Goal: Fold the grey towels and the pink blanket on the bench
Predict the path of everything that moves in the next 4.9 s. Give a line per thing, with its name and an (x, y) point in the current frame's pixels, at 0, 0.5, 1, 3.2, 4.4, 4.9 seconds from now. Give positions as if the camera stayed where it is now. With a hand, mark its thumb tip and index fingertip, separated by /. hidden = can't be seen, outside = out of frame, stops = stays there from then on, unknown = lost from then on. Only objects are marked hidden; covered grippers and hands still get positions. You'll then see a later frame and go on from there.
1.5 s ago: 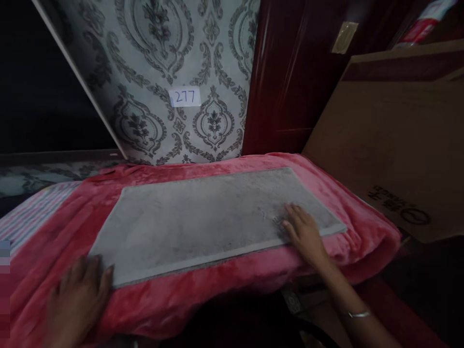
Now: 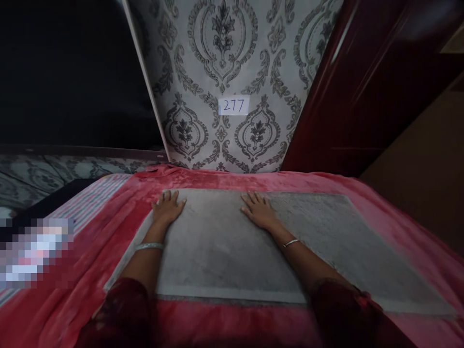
grey towel: (265, 242) (265, 242) (265, 242) hidden (309, 251) (310, 246)
right hand: (241, 208)/(242, 196) (306, 199)/(305, 192) (339, 204)/(340, 199) (340, 236)/(336, 223) (264, 216)/(263, 204) (274, 216)/(270, 200)

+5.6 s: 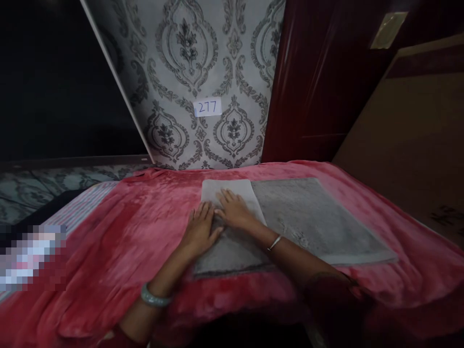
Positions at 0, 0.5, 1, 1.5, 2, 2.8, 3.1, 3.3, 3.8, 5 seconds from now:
left hand: (219, 228)/(215, 209) (223, 234)/(220, 214) (219, 235)/(217, 215) (217, 232)/(215, 214) (229, 211)/(233, 200) (230, 191)/(231, 182) (250, 209)/(257, 199) (249, 196)/(252, 187) (247, 183)/(248, 177) (241, 270)/(254, 257)
right hand: (219, 211)/(220, 194) (244, 203)/(247, 191) (229, 194)/(231, 185) (228, 230)/(223, 211) (234, 264)/(223, 237) (231, 267)/(220, 238) (231, 267)/(220, 237) (232, 264)/(221, 236) (232, 264)/(221, 236) (227, 200)/(222, 190)

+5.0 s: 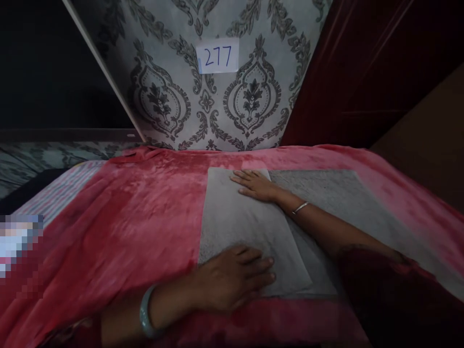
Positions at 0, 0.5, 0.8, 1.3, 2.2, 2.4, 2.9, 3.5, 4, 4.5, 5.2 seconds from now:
grey towel: (304, 228) (304, 228) (304, 228) (304, 228) (304, 228) (304, 228) (304, 228) (304, 228) (304, 228) (286, 232) (262, 230)
left hand: (261, 299)/(276, 279) (255, 303)/(270, 295) (257, 314)/(278, 299) (255, 308)/(278, 302) (246, 276)/(267, 263) (256, 234)/(270, 214) (265, 184)/(266, 171) (263, 187)/(261, 172) (261, 214)/(264, 196) (259, 204)/(264, 192) (238, 189)/(237, 173)
right hand: (237, 192)/(230, 178) (228, 192)/(220, 180) (209, 229)/(196, 214) (210, 173)/(205, 167) (249, 207)/(243, 189) (255, 275)/(241, 240) (259, 287)/(247, 250) (265, 277)/(257, 253) (420, 235)/(408, 219) (426, 232)/(422, 233) (247, 269)/(236, 252)

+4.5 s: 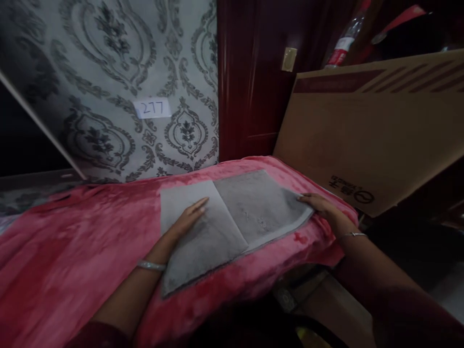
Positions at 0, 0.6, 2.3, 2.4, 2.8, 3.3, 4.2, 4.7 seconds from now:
grey towel: (228, 221) (212, 226) (207, 223) stops
left hand: (205, 207)/(209, 199) (187, 200)/(187, 191) (174, 210)/(172, 187) unknown
right hand: (293, 195)/(293, 196) (204, 259)/(194, 250) (176, 287)/(165, 283) (175, 297)/(167, 290) (215, 245)/(206, 227) (207, 230)/(195, 225) (199, 188)/(196, 179) (173, 226)/(161, 217)

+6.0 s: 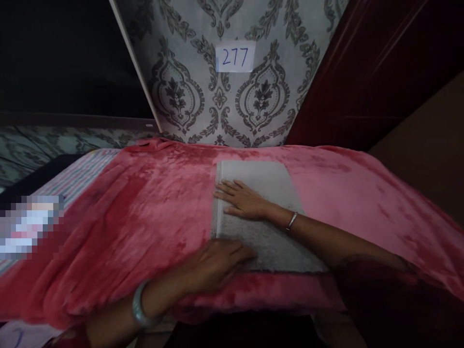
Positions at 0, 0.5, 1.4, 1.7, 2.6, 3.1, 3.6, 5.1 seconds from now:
grey towel: (260, 213) (260, 213) (260, 213) (260, 213) (260, 213) (260, 213) (260, 213) (258, 191)
left hand: (242, 267)/(256, 258) (277, 265)/(295, 249) (271, 262)/(293, 245) (272, 229)/(293, 223) (282, 170)/(282, 164) (278, 201)/(284, 192) (244, 172)/(246, 164) (227, 215)/(228, 207)
right hand: (221, 212)/(211, 194) (248, 194)/(240, 179) (265, 168)/(262, 156) (283, 238)/(267, 212) (282, 239)/(266, 219) (272, 240)/(254, 220) (239, 257)/(221, 233) (276, 224)/(253, 197)

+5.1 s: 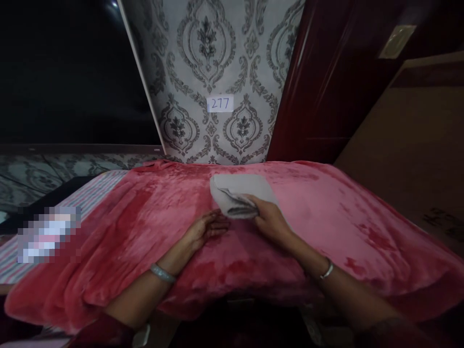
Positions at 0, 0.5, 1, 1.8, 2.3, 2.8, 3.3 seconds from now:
grey towel: (241, 193) (273, 164) (233, 221) (231, 224) (231, 224) (231, 224) (227, 222)
left hand: (219, 214)/(221, 210) (202, 174)/(201, 173) (197, 200)/(194, 200) (226, 208)/(223, 194) (228, 204)/(223, 191) (242, 208)/(239, 195) (195, 202)/(188, 190)
right hand: (255, 216)/(237, 196) (298, 125)/(293, 119) (267, 199)/(263, 203) (230, 210)/(229, 196) (255, 195)/(249, 184) (254, 198)/(252, 189) (256, 197)/(258, 186)

